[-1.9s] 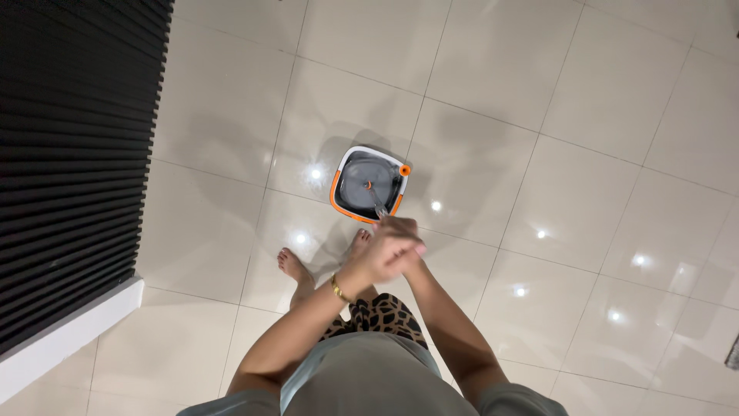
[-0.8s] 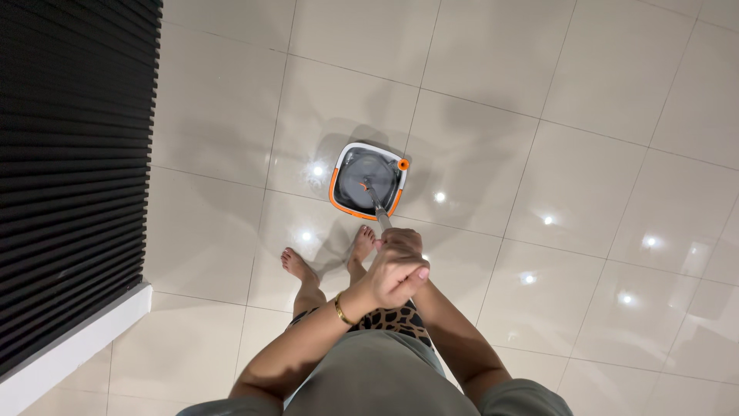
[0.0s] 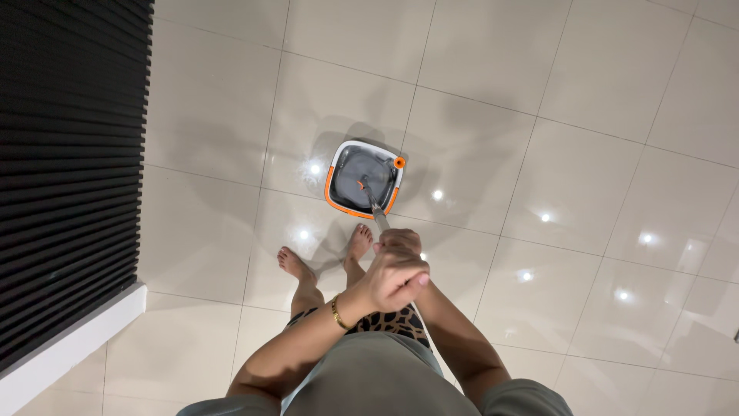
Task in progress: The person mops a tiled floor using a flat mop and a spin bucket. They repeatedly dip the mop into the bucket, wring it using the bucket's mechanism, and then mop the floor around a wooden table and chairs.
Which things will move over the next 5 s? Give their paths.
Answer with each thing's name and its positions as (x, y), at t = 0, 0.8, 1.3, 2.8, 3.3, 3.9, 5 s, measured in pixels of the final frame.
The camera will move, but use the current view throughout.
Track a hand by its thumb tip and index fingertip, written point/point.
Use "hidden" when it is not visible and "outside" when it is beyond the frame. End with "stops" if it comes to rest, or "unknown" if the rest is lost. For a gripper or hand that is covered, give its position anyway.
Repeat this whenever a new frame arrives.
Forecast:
flat mop with grey head and metal handle: (380, 216) (385, 216) (370, 207) (209, 163) (252, 152) (238, 144) (121, 384)
left hand: (429, 278)/(408, 281) (444, 275)/(422, 278) (402, 239)/(395, 244) (204, 177)/(220, 195) (269, 163)/(272, 178) (239, 156)/(247, 178) (171, 327)/(137, 309)
right hand: (382, 240)/(398, 251) (393, 237)/(407, 244) (368, 215)/(376, 215) (228, 197)/(242, 192) (250, 173)/(268, 176) (251, 176)/(266, 177) outside

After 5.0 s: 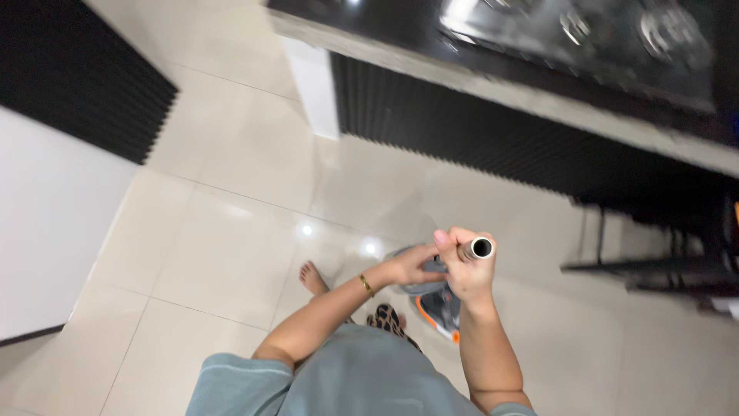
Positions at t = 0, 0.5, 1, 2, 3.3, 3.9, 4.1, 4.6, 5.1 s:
flat mop with grey head and metal handle: (439, 265) (274, 140) (168, 2) outside outside outside outside outside outside
left hand: (447, 280)/(455, 252) (302, 161)/(303, 149) (205, 38)/(208, 21) outside outside outside outside outside outside
right hand: (439, 233)/(450, 260) (268, 100)/(291, 129) outside outside outside outside outside outside outside

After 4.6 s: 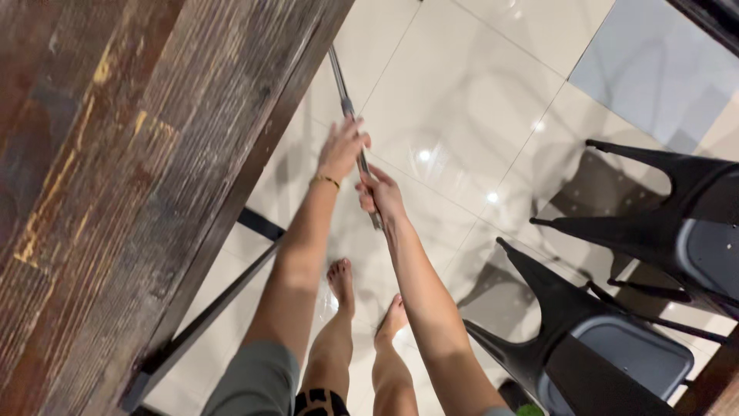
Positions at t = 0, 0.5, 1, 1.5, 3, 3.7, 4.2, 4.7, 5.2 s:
flat mop with grey head and metal handle: (345, 102) (406, 180) (374, 325) (425, 158) (358, 288) (344, 102) (405, 204) (352, 352) outside
left hand: (358, 148)/(365, 147) (424, 233)/(428, 230) (427, 370)/(408, 377) (439, 196)/(443, 193) (389, 320)/(386, 320) (363, 148)/(363, 143) (435, 266)/(419, 253) (401, 408)/(375, 391) outside
right hand: (366, 177)/(366, 165) (429, 275)/(430, 260) outside/(438, 410) (436, 243)/(436, 235) (410, 377)/(405, 357) (366, 171)/(367, 162) (424, 290)/(426, 273) outside/(389, 414) outside

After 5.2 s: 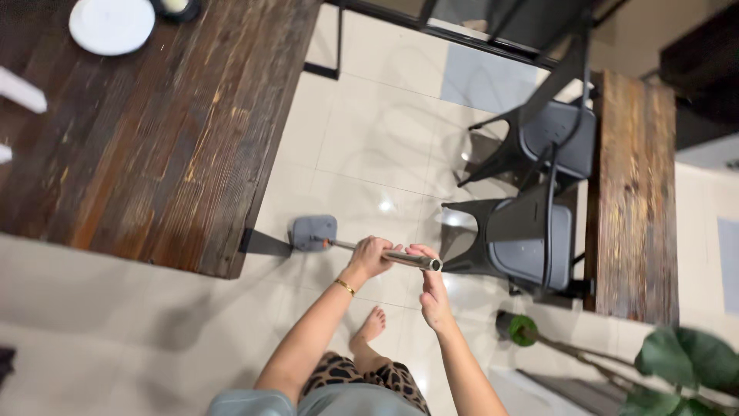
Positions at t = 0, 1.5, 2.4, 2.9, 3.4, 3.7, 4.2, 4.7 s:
flat mop with grey head and metal handle: (353, 247) outside outside outside outside outside outside outside
left hand: (399, 251)/(386, 260) outside outside outside outside outside outside outside
right hand: (425, 292)/(412, 255) outside outside outside outside outside outside outside

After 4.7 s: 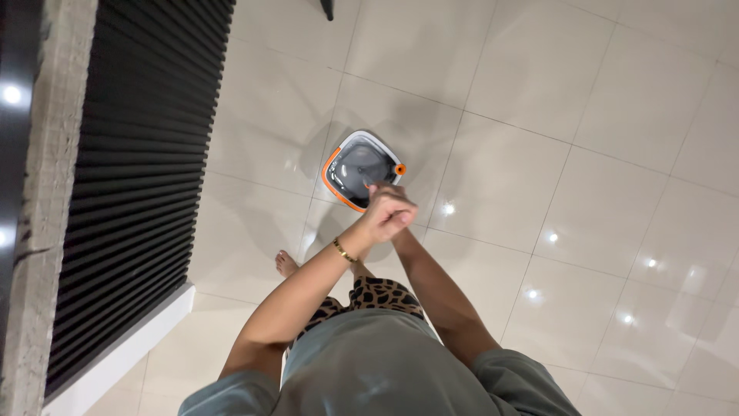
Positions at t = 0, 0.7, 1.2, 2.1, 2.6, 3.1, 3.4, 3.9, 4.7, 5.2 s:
flat mop with grey head and metal handle: (373, 190) (383, 190) (375, 188) (367, 192) (256, 320) outside outside outside outside outside
left hand: (411, 218)/(396, 221) (430, 219)/(406, 226) (411, 195)/(399, 203) (376, 207)/(383, 203) (281, 319)/(293, 290) outside/(192, 415) outside outside outside outside
right hand: (374, 189)/(379, 197) (378, 217)/(377, 212) (375, 202)/(379, 204) (362, 207)/(371, 206) (194, 390)/(229, 382) outside outside outside outside outside

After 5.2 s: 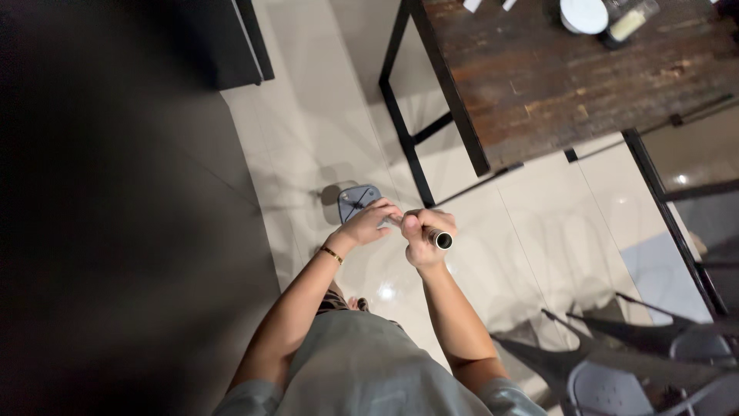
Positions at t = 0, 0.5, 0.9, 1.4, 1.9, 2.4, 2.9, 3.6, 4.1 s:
flat mop with grey head and metal handle: (390, 218) (365, 77) outside outside outside outside outside outside outside
left hand: (389, 231)/(398, 217) (373, 107)/(379, 98) (370, 17)/(372, 12) outside outside outside outside outside outside
right hand: (407, 214)/(419, 233) (384, 36)/(395, 59) outside outside outside outside outside outside outside

